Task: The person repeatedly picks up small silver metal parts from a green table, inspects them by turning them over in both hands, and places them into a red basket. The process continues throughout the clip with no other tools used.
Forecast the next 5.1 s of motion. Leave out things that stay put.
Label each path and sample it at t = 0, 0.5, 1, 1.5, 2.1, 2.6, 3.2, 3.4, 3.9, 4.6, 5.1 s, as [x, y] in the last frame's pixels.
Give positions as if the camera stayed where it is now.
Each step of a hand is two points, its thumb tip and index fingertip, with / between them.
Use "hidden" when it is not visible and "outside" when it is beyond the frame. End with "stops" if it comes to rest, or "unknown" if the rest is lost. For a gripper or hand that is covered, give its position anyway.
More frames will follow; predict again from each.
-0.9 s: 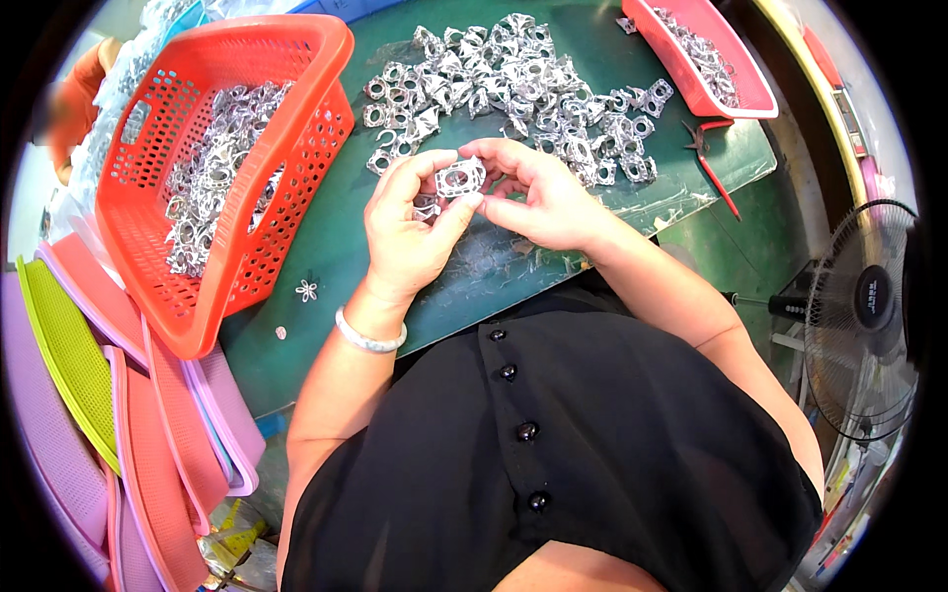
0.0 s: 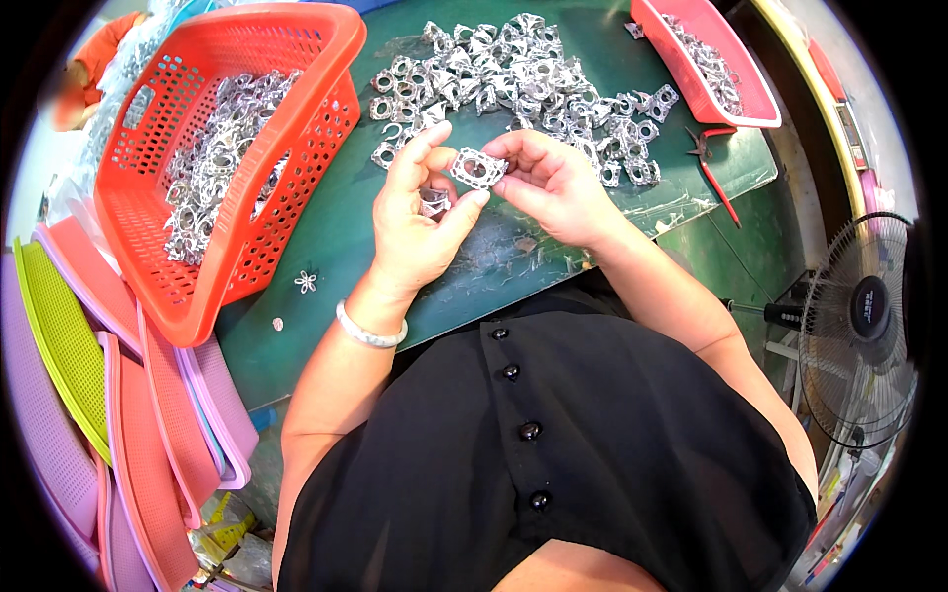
silver square metal part: [477, 167] [481, 166] [477, 170] [134, 127] hidden hidden hidden hidden hidden hidden hidden
silver square metal part: hidden hidden hidden [557, 167] [557, 167] [542, 168] [524, 182] [530, 184] [532, 186] [526, 182] [492, 168]
left hand: [480, 196]/[447, 128] [480, 196]/[447, 131] [475, 183]/[485, 160] [179, 105]/[133, 100] [503, 215]/[495, 185] [507, 210]/[499, 189] [532, 210]/[506, 139] [533, 213]/[509, 133] [536, 214]/[505, 125] [526, 205]/[505, 139] [465, 168]/[509, 164]
right hand: [497, 185]/[486, 159] [506, 183]/[494, 158] [520, 185]/[505, 177] [589, 157]/[584, 138] [578, 168]/[565, 154] [564, 169]/[559, 162] [559, 200]/[560, 178] [560, 206]/[559, 180] [559, 207]/[559, 185] [593, 180]/[595, 159] [597, 192]/[601, 167]

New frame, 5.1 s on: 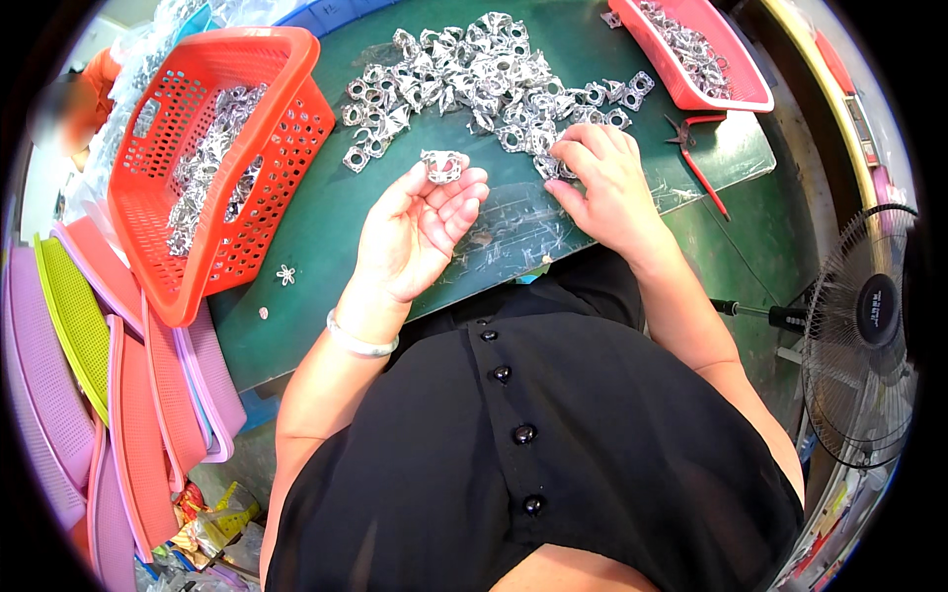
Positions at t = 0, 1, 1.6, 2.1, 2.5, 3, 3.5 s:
silver square metal part: [443, 166] [455, 220] [465, 207] [454, 209] [450, 208] [448, 211] [444, 212]
silver square metal part: [512, 139] [512, 139] [496, 160] [485, 161] [484, 162] [479, 168] [473, 174]
left hand: [415, 168]/[459, 161] [458, 190]/[475, 188] [473, 171]/[482, 166] [461, 168]/[469, 171] [457, 160]/[469, 175] [454, 161]/[467, 179] [446, 169]/[465, 173]
right hand: [559, 185]/[560, 159] [544, 161]/[537, 121] [500, 183]/[495, 142] [497, 188]/[472, 121] [504, 185]/[471, 117] [502, 186]/[468, 127] [495, 173]/[459, 137]

